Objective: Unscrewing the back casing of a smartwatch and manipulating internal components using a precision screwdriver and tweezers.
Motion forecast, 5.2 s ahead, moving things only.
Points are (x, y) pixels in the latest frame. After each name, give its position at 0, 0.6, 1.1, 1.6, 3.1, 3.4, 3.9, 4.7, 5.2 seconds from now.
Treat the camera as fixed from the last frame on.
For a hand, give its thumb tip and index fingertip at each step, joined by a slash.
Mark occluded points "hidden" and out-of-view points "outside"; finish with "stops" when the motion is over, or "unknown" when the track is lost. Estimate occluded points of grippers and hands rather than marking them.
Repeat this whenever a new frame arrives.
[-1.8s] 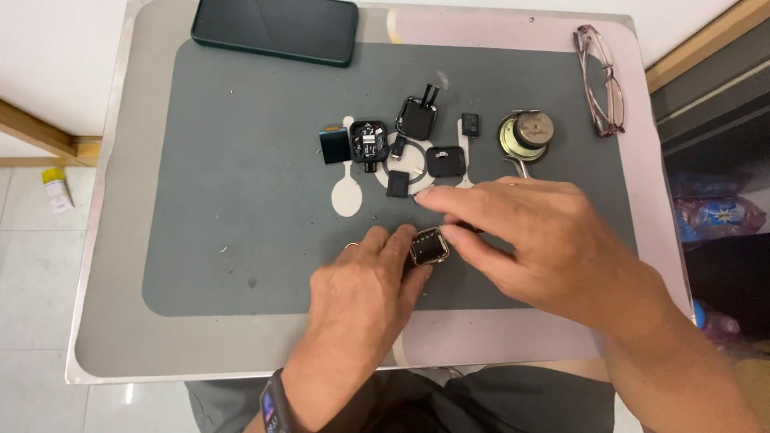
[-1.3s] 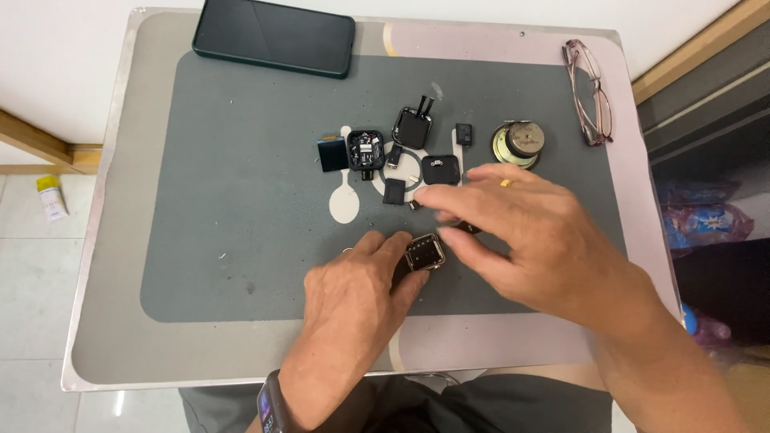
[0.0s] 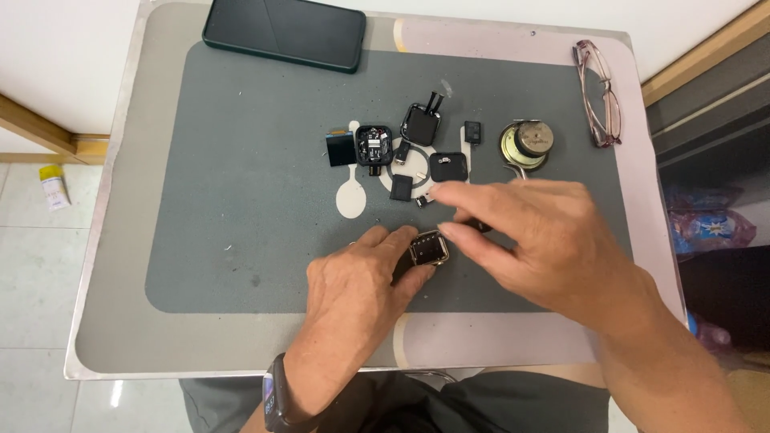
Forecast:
smartwatch with dark strap and metal frame: (427, 249) (426, 246) (425, 247) (425, 245) (423, 246) (424, 246) (423, 248) (407, 248) (415, 247)
right hand: (450, 216)/(439, 200) (455, 217)/(433, 201) (451, 221)/(431, 190) (447, 212)/(434, 197) (450, 223)/(425, 203) (457, 222)/(422, 205) (447, 208)/(441, 192) (466, 200)/(441, 194) (470, 206)/(437, 198)

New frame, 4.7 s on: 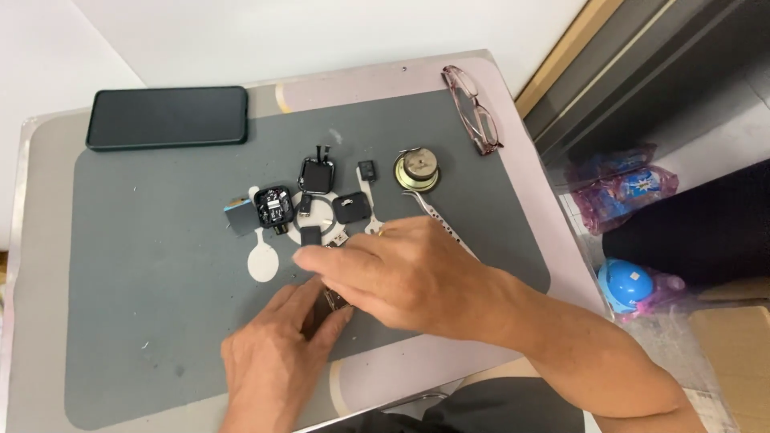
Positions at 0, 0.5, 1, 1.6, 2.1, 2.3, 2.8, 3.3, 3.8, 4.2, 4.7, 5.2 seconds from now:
smartwatch with dark strap and metal frame: (332, 297) (339, 294) (344, 293) stops
right hand: (341, 253)/(308, 257) (344, 258)/(303, 263) (333, 268)/(304, 270) (343, 272)/(295, 267) (337, 263)/(312, 258) (347, 264)/(301, 263) (331, 265)/(308, 263) (325, 276)/(313, 250) (343, 263)/(302, 257) (343, 269)/(297, 269) (343, 269)/(299, 268) (337, 269)/(310, 260)

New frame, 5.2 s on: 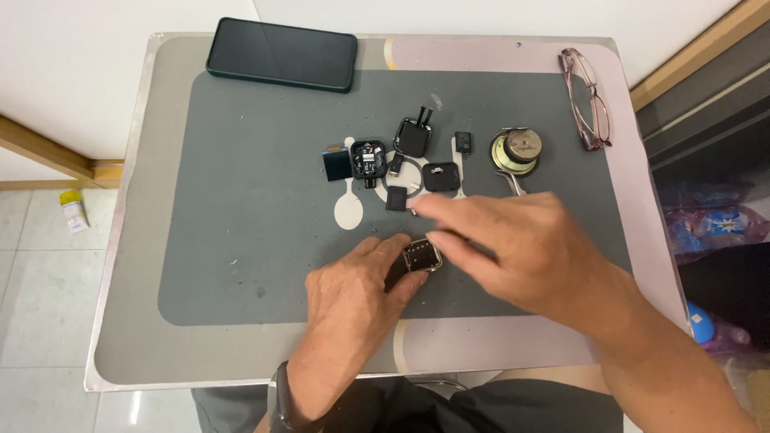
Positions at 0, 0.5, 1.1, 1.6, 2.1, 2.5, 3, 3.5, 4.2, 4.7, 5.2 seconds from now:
black precision screwdriver: hidden (465, 230) (474, 251) (463, 228) (453, 233) (445, 237) (453, 231) hidden hidden hidden hidden
right hand: (439, 227)/(422, 210) (441, 218)/(424, 204) (442, 226)/(417, 209) (442, 261)/(440, 159) (448, 230)/(416, 195) (445, 228)/(411, 202) (440, 224)/(418, 198) (430, 227)/(420, 205) (438, 224)/(413, 214) (444, 211)/(423, 201) (452, 223)/(416, 205)

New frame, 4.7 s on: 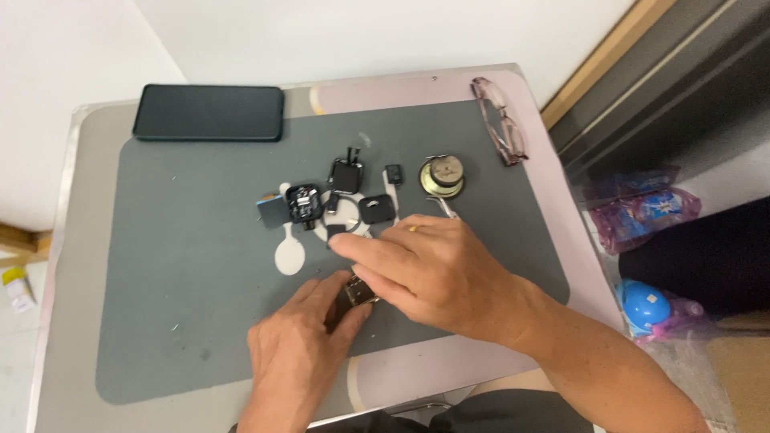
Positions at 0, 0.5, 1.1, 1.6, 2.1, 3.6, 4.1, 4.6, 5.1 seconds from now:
smartwatch with dark strap and metal frame: (359, 291) (358, 292) (363, 287) (364, 287) (351, 298) (345, 306) stops
black precision screwdriver: hidden hidden (391, 265) (374, 263) (373, 266) (437, 217) (424, 225) stops
left hand: (361, 309)/(345, 273) (362, 309)/(344, 287) (363, 308)/(349, 279) (362, 308)/(346, 273) (354, 310)/(340, 306) (346, 318)/(338, 324) stops
right hand: (365, 252)/(338, 248) (376, 262)/(332, 254) (357, 264)/(346, 245) (355, 266)/(330, 235) (372, 264)/(337, 234) (442, 206)/(419, 173) (427, 227)/(397, 195) (418, 229)/(394, 192) (431, 222)/(407, 183)

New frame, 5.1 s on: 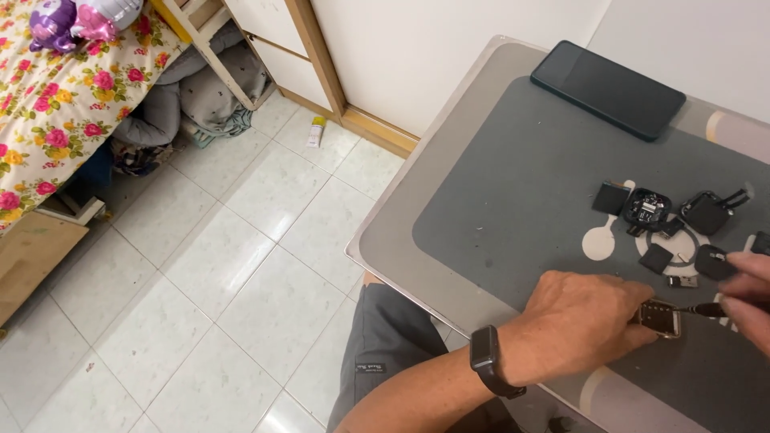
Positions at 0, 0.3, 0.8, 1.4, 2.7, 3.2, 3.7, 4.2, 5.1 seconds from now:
smartwatch with dark strap and metal frame: (658, 319) (657, 320) (658, 319) (656, 317) (635, 313) (632, 312) (620, 316) (629, 312) (652, 315)
black precision screwdriver: (715, 310) (720, 313) (733, 312) (761, 306) hidden hidden hidden hidden hidden
left hand: (657, 328)/(623, 326) (651, 329)/(621, 326) (655, 328)/(624, 327) (647, 331)/(640, 309) (635, 330)/(604, 320) (631, 330)/(598, 318) (628, 331)/(585, 324) (635, 330)/(600, 319) (649, 330)/(635, 314)
right hand: (720, 314)/(727, 259) (717, 312)/(721, 263) (721, 322)/(711, 260) (744, 313)/(729, 260) (769, 290)/(756, 270) outside/(762, 267) outside/(746, 276) outside/(755, 276) outside/(763, 266)

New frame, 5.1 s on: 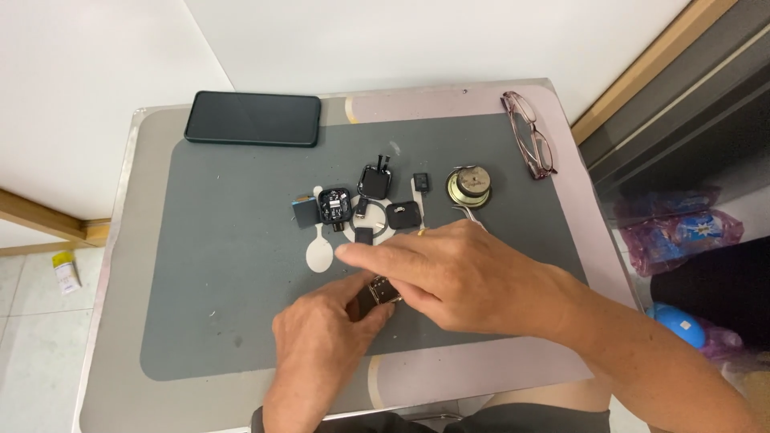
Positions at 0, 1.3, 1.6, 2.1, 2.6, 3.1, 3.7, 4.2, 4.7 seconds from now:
left hand: (382, 307)/(372, 297) (386, 306)/(371, 281) (386, 307)/(370, 279) (385, 305)/(370, 282) (385, 305)/(369, 277) (384, 307)/(371, 283) (385, 309)/(372, 279) (385, 310)/(373, 278) (384, 310)/(367, 291)
right hand: (397, 263)/(351, 251) (390, 260)/(357, 248) (385, 260)/(360, 244) (388, 264)/(356, 255) (384, 255)/(362, 244) (381, 265)/(361, 254) (380, 261)/(361, 252) (390, 258)/(357, 255) (400, 268)/(349, 265)

